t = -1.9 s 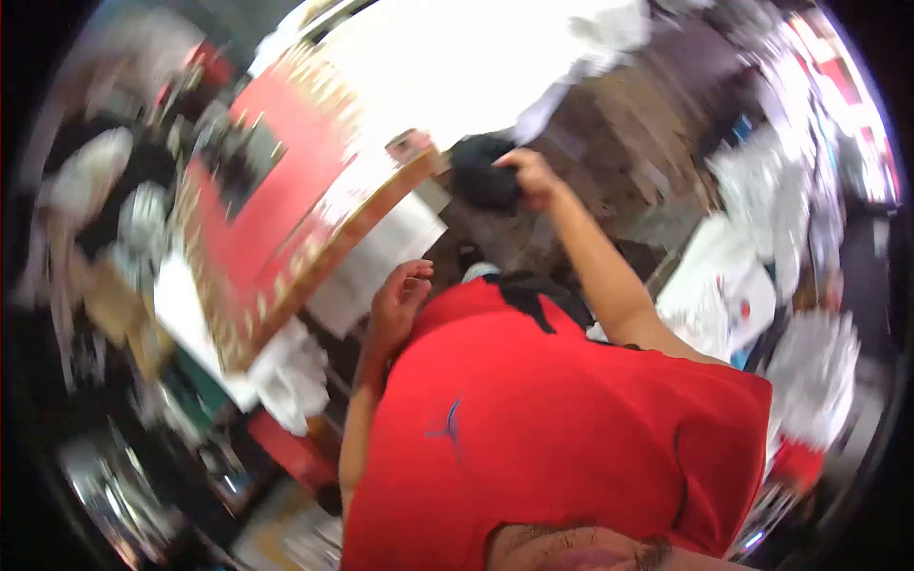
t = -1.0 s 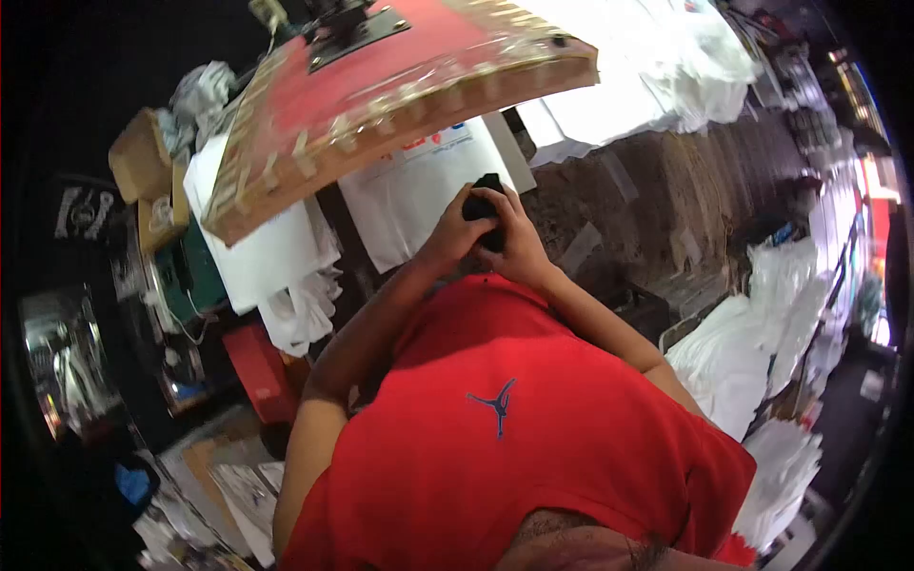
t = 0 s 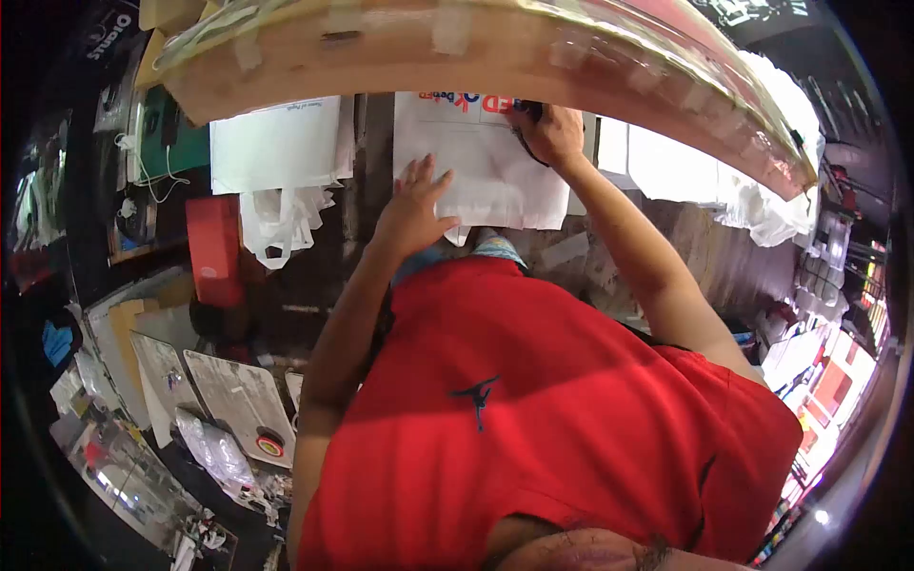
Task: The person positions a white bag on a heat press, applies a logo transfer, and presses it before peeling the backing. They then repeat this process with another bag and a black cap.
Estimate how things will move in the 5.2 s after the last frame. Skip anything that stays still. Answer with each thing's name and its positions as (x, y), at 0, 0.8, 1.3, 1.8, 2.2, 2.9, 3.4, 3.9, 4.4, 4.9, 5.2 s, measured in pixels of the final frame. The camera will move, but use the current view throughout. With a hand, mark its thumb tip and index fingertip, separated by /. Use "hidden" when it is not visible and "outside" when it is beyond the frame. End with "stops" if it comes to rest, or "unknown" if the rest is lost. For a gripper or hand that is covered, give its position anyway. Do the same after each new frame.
black cloth: (528, 111) (383, 70) (471, 81) (544, 100) (415, 83) (398, 106) (432, 84) (613, 141) (632, 301) (602, 140) (608, 137)
white tote bag: (480, 150) (480, 150) (480, 150) (480, 150) (480, 150) (480, 150) (480, 150) (480, 150) (486, 126) (495, 127) (493, 131)
clear logo transfer film: (474, 103) (474, 103) (474, 103) (474, 103) (474, 103) (474, 103) (508, 102) (565, 93) hidden hidden hidden
left hand: (453, 217)/(449, 167) (441, 223)/(436, 180) (440, 221)/(433, 180) (439, 217)/(430, 176) (442, 213)/(433, 173) (412, 141)/(415, 128) (411, 137)/(415, 122) (398, 223)/(402, 225) (429, 213)/(434, 212) (458, 210)/(443, 193) (453, 210)/(444, 201)
right hand: (516, 99)/(520, 84) (365, 73)/(370, 50) (380, 39)/(391, 23) (526, 57)/(540, 51) (415, 84)/(419, 64) (407, 118)/(391, 87) (428, 118)/(426, 103) (619, 117)/(616, 119) (627, 278)/(624, 274) (612, 150)/(604, 121) (608, 171)/(609, 136)

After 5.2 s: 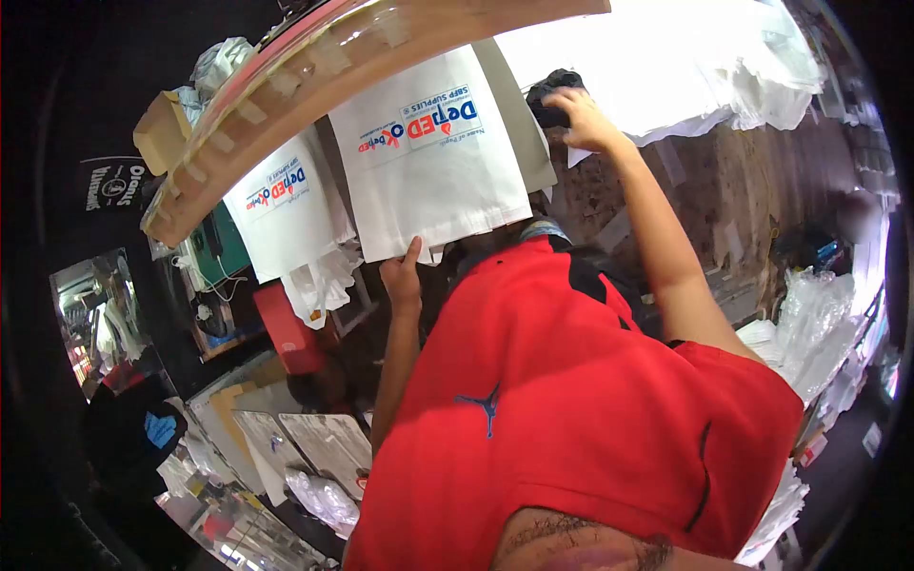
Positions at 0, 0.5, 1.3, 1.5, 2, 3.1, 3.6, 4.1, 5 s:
white tote bag: (428, 153) (437, 157) (328, 205) (298, 215) (256, 210) (261, 203) (285, 195) stops
white tote bag: hidden hidden hidden hidden hidden hidden hidden (624, 51) (629, 23)
left hand: (416, 234)/(413, 229) (422, 232)/(404, 220) (321, 263)/(325, 278) (280, 274)/(290, 286) (265, 279)/(269, 283) (286, 251)/(300, 253) (282, 250)/(302, 250) (330, 264)/(340, 255) (443, 247)/(446, 249)
right hand: (562, 132)/(543, 99) (619, 181)/(619, 179) (422, 247)/(409, 232) (370, 250)/(369, 235) (317, 218)/(323, 202) (332, 252)/(333, 236) (537, 187)/(535, 179) (663, 122)/(669, 130) outside

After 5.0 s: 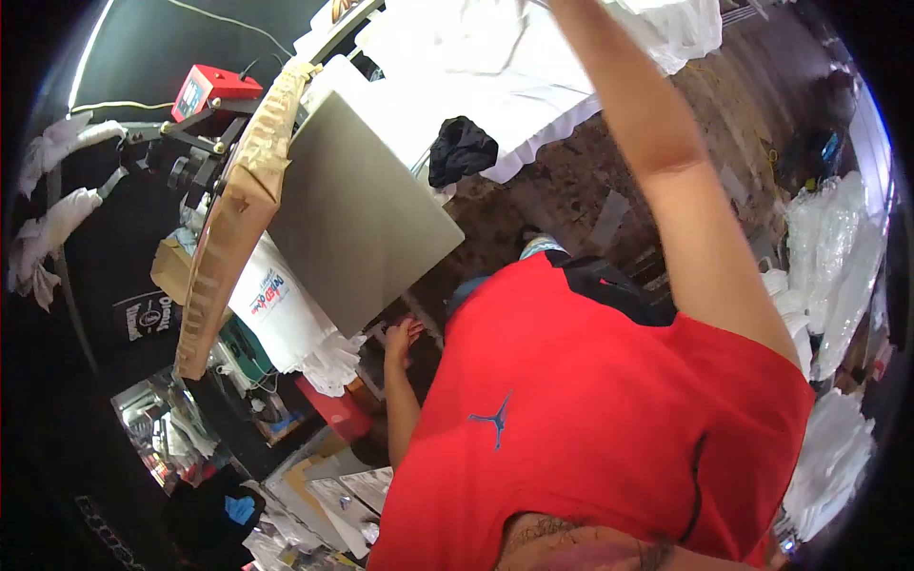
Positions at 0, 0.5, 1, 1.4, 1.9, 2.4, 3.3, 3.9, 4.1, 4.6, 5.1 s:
white tote bag: (478, 43) (537, 34) (517, 75) (512, 83) (525, 80) (538, 95) (579, 184) (344, 257) (349, 260) stops
left hand: (410, 314)/(416, 314) (424, 341)/(431, 340) (430, 341)/(436, 345) (435, 344)/(439, 347) (458, 302)/(454, 297) (540, 199)/(544, 206) (547, 239)/(550, 226) (332, 297)/(327, 294) (342, 302)/(335, 300) stops
right hand: outside outside (503, 17)/outside (576, 92)/(581, 61) (600, 88)/(606, 80) (607, 80)/(608, 76) (623, 241)/(615, 235) (417, 261)/(424, 241) (424, 259)/(432, 240) stops

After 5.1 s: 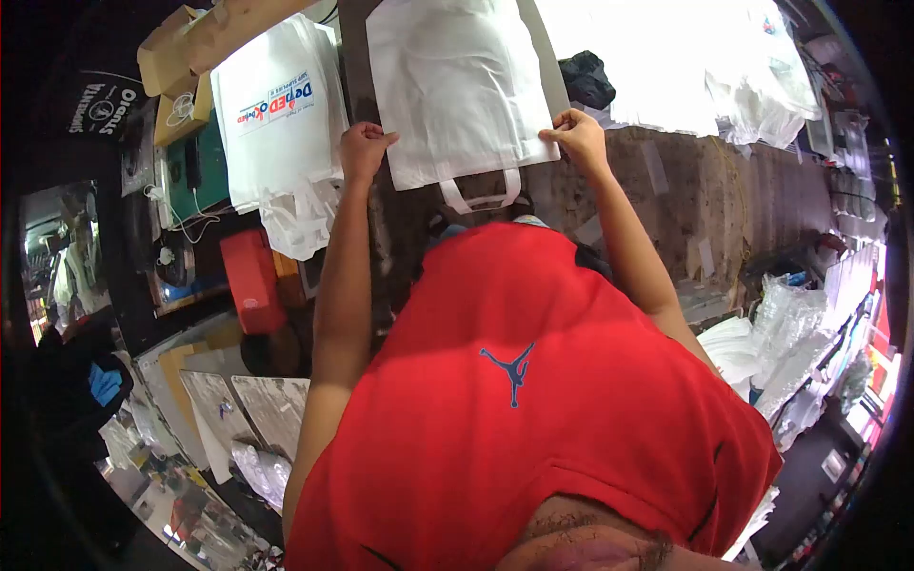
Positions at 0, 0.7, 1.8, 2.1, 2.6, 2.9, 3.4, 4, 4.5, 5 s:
red heat press lid with handle: (246, 26) (246, 26) (246, 26) (246, 26) (348, 30) (404, 41) (478, 63) (532, 22) (504, 12) (495, 9)
left hand: (396, 132)/(381, 129) (397, 132)/(380, 130) (487, 92)/(490, 34) (383, 73)/(347, 53) unknown
right hand: (542, 131)/(557, 127) (544, 128)/(560, 125) (484, 121)/(482, 73) (475, 138)/(473, 70) unknown

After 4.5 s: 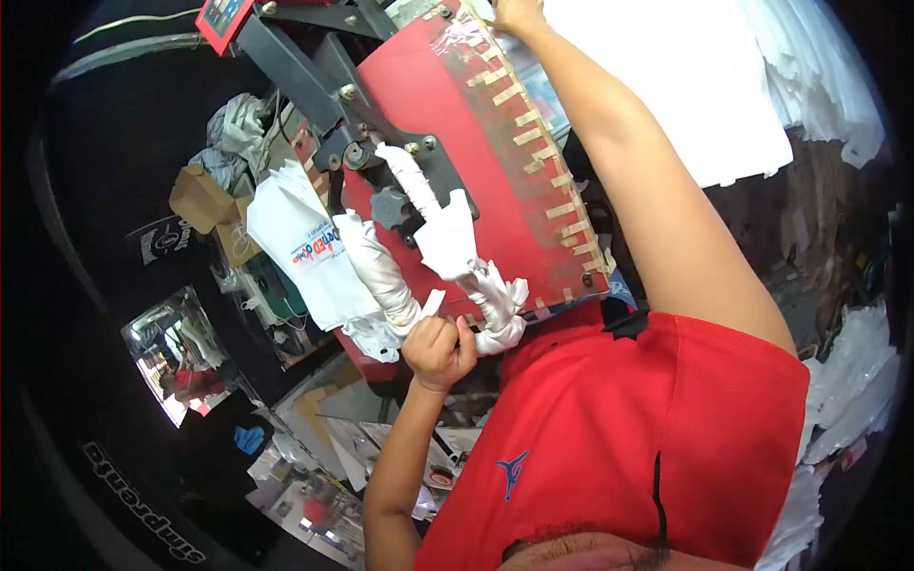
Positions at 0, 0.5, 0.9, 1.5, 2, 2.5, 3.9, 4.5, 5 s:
clear logo transfer film: hidden (569, 7) (695, 206) (629, 435) (573, 403) (561, 372) (446, 227) stops
red heat press lid with handle: (457, 178) (426, 219) (453, 352) (290, 436) stops
left hand: (458, 313)/(453, 338) (460, 316)/(451, 340) (463, 365)/(462, 364) (607, 437)/(629, 422) (506, 434)/(522, 417) (518, 390)/(495, 362) (488, 283)/(445, 256) stops
right hand: (495, 29)/(508, 15) outside (761, 198)/(751, 173) (704, 474)/(740, 437) (646, 405)/(653, 373) (567, 375)/(563, 355) (502, 192)/(507, 175) (498, 266)/(498, 230) (494, 271)/(502, 229)

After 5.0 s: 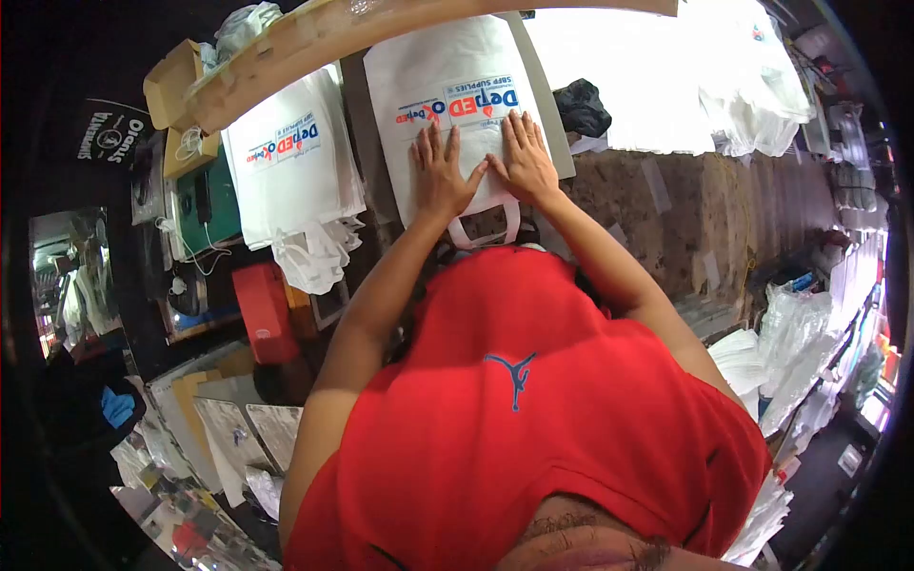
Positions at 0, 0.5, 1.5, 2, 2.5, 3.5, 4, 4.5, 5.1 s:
red heat press lid with handle: (378, 20) (378, 20) (378, 20) (378, 20) (378, 20) (415, 4) (431, 38) (447, 75) (407, 62)
left hand: (486, 160)/(454, 122) (483, 160)/(452, 122) (484, 160)/(455, 120) (483, 160)/(453, 122) (479, 117)/(461, 95) (478, 117)/(467, 90) unknown

